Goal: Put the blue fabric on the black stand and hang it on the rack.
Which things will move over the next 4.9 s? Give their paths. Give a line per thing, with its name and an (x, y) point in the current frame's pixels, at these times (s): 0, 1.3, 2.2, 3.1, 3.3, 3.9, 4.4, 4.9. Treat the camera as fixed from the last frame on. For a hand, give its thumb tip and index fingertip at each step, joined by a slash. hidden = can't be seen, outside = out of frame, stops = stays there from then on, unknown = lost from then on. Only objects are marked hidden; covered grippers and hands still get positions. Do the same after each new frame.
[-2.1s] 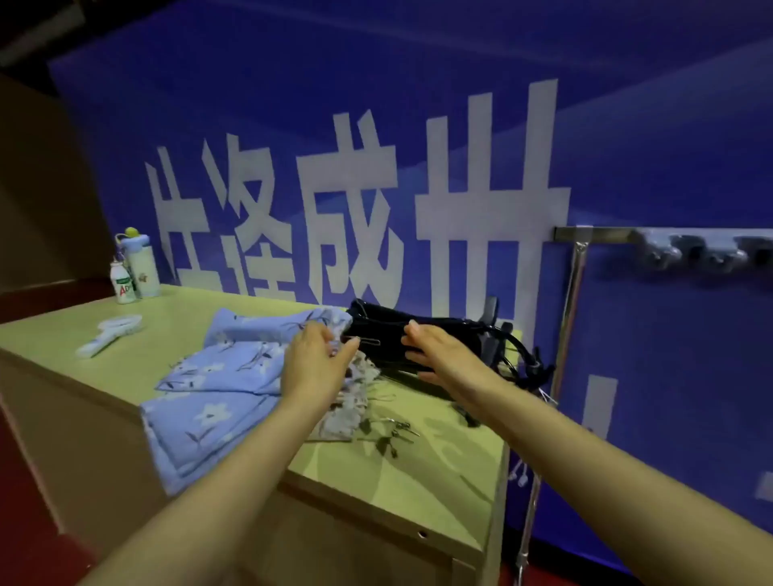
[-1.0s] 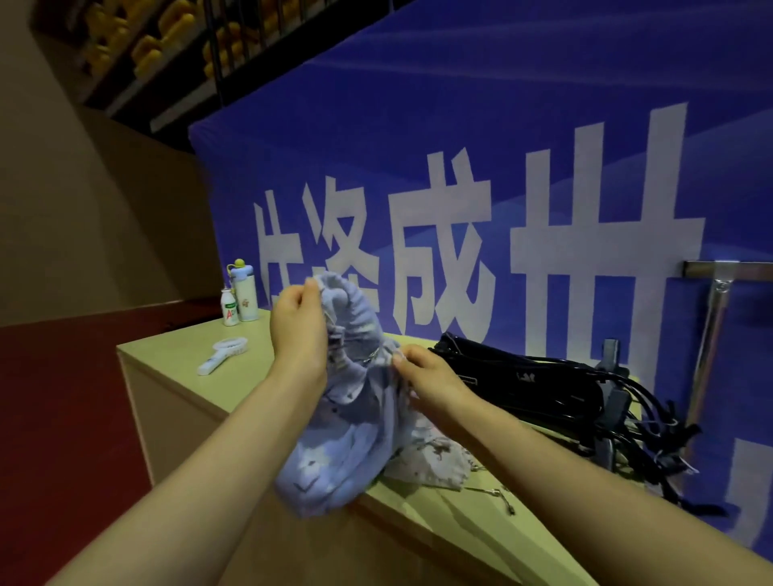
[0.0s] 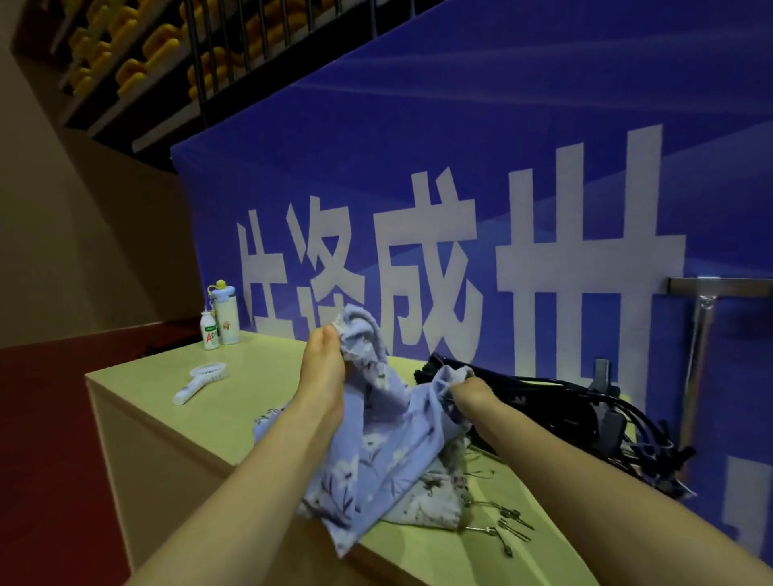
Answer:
blue floral drawstring bag: (360, 447) (367, 579) (359, 576) outside (323, 566) (353, 550) (357, 529) (347, 536)
black T-handled pump (stand): (531, 389) (531, 389) (531, 389) (531, 389) (531, 389) (509, 387) (510, 386) (515, 344)
small metal inflation needle: (502, 544) (511, 486) (481, 484) hidden hidden hidden hidden hidden
left hand: (332, 325)/(355, 330) (352, 441)/(354, 484) (314, 417)/(318, 443) (251, 439)/(253, 468) (282, 421)/(288, 453) (345, 401)/(345, 424) (349, 404)/(348, 425) (339, 401)/(341, 423)
right hand: (454, 385)/(455, 387) (505, 483)/(509, 488) (473, 470)/(481, 493) (291, 536)/(306, 567) (362, 435)/(367, 469) (518, 394)/(524, 380) (521, 391)/(529, 378) (528, 352)/(542, 338)

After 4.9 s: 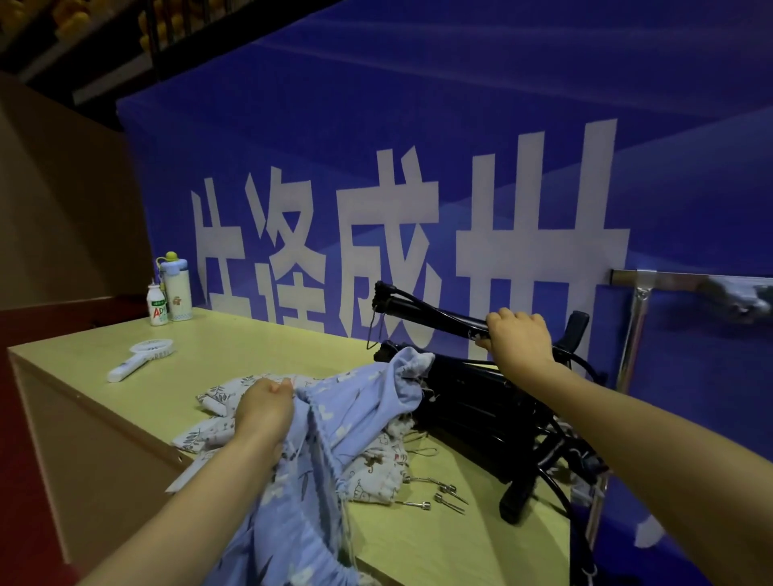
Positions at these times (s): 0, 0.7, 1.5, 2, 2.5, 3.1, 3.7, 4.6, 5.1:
blue floral drawstring bag: (284, 514) (230, 546) outside outside (210, 581) (225, 566) (263, 541) outside outside
black T-handled pump (stand): (465, 326) (390, 287) (280, 422) (208, 455) (177, 388) (159, 379) (133, 449) (201, 526) outside
left hand: (281, 378)/(280, 400) (179, 376)/(177, 396) (211, 381)/(191, 411) (213, 378)/(212, 413) (154, 372)/(181, 381) (146, 390)/(178, 386) (122, 443)/(155, 434) (220, 372)/(249, 394) (456, 397)/(485, 421)
right hand: (476, 334)/(490, 321) (436, 309)/(442, 274) (337, 405)/(331, 382) (297, 404)/(293, 416) (255, 419)/(233, 429) (318, 425)/(315, 435) (278, 354)/(256, 353) (294, 343)/(281, 363) (553, 366)/(562, 384)

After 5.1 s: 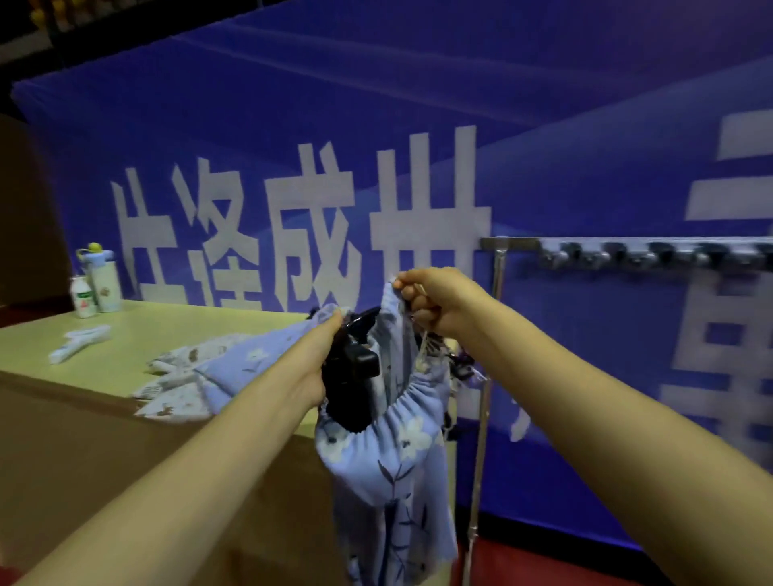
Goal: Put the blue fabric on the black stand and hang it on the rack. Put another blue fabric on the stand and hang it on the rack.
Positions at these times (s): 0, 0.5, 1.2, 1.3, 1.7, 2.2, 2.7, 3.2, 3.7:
blue floral drawstring bag: (386, 471) (576, 415) (592, 339) (590, 341) (574, 328) (559, 340) (562, 331) (534, 332) (534, 332)
blue floral drawstring bag: (248, 362) (248, 362) (248, 362) (248, 362) (248, 362) (248, 362) (248, 362) (248, 362) (284, 340)
black T-handled pump (stand): (348, 387) (540, 357) (557, 321) (555, 324) (552, 321) (527, 334) (514, 332) (480, 337) (480, 337)
left hand: (347, 309)/(368, 324) (533, 260)/(516, 314) (553, 267)/(547, 288) (548, 271)/(540, 295) (532, 269)/(518, 292) (540, 286)/(522, 311) (532, 290)/(505, 302) (375, 289)/(356, 307) (299, 319)/(284, 331)
right hand: (400, 283)/(398, 288) (545, 273)/(545, 284) (560, 250)/(576, 258) (556, 252)/(570, 258) (544, 247)/(549, 253) (558, 250)/(552, 260) (560, 254)/(552, 248) (401, 270)/(400, 277) (343, 300)/(343, 306)

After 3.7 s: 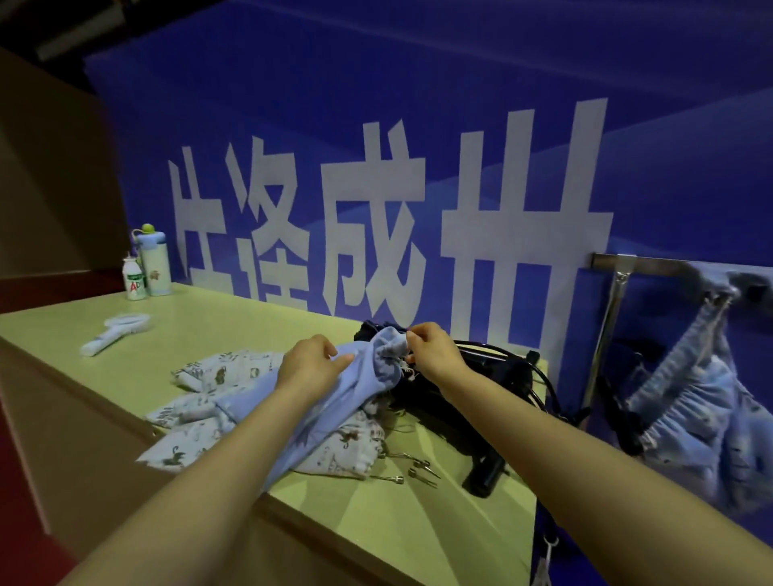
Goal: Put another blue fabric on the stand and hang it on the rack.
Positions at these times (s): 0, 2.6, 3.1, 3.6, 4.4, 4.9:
blue floral drawstring bag: (326, 399) hidden (305, 504) (260, 492) (281, 470) (292, 490)
black T-handled pump (stand): (441, 417) (441, 417) (441, 417) (441, 417) (441, 417) (426, 394)
small metal inflation needle: (390, 478) (401, 456) (378, 433) (325, 410) hidden hidden
right hand: (407, 330)/(406, 336) (395, 472)/(403, 458) (384, 432)/(393, 444) (324, 410)/(339, 427) (356, 360)/(357, 387) (428, 415)/(437, 401)

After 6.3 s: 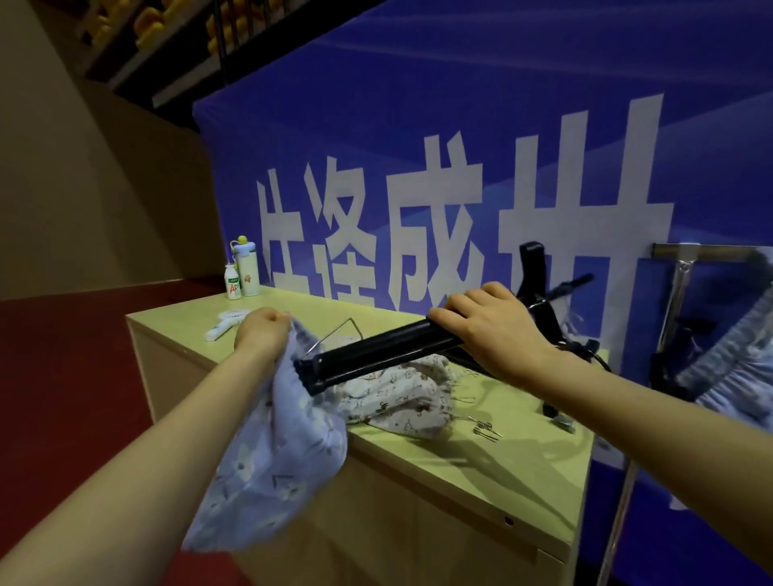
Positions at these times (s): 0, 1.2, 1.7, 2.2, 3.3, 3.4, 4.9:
blue floral drawstring bag: (278, 453) (348, 453) (372, 443) (379, 447) (707, 551) (771, 562) outside
black T-handled pump (stand): (411, 343) (309, 320) (316, 352) (344, 348) (729, 392) outside outside
left hand: (283, 313)/(293, 329) (279, 328)/(292, 327) (298, 346)/(305, 346) (325, 340)/(326, 337) (667, 369)/(689, 369) (711, 375)/(744, 379) unknown
right hand: (450, 335)/(433, 311) (375, 357)/(392, 363) (384, 304)/(390, 324) (412, 304)/(406, 307) outside outside outside

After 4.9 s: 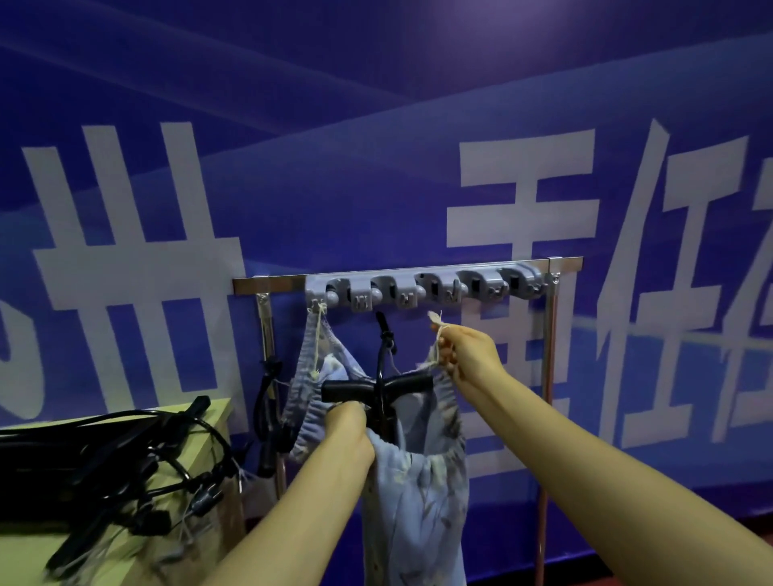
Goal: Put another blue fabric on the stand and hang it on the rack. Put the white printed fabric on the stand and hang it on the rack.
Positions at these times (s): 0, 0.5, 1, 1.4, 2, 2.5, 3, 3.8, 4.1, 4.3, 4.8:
blue floral drawstring bag: (417, 489) (407, 465) (373, 449) (379, 449) (372, 451) (372, 451) (372, 451) (372, 451) (372, 451) (372, 451) hidden
black T-handled pump (stand): (382, 417) (368, 413) (349, 400) (366, 405) (333, 421) (333, 421) (333, 421) (333, 421) (333, 421) (333, 421) hidden
right hand: (440, 336)/(431, 336) (391, 303)/(384, 303) (350, 296)/(341, 300) (371, 297)/(365, 298) (263, 328)/(261, 326) outside outside outside outside outside unknown

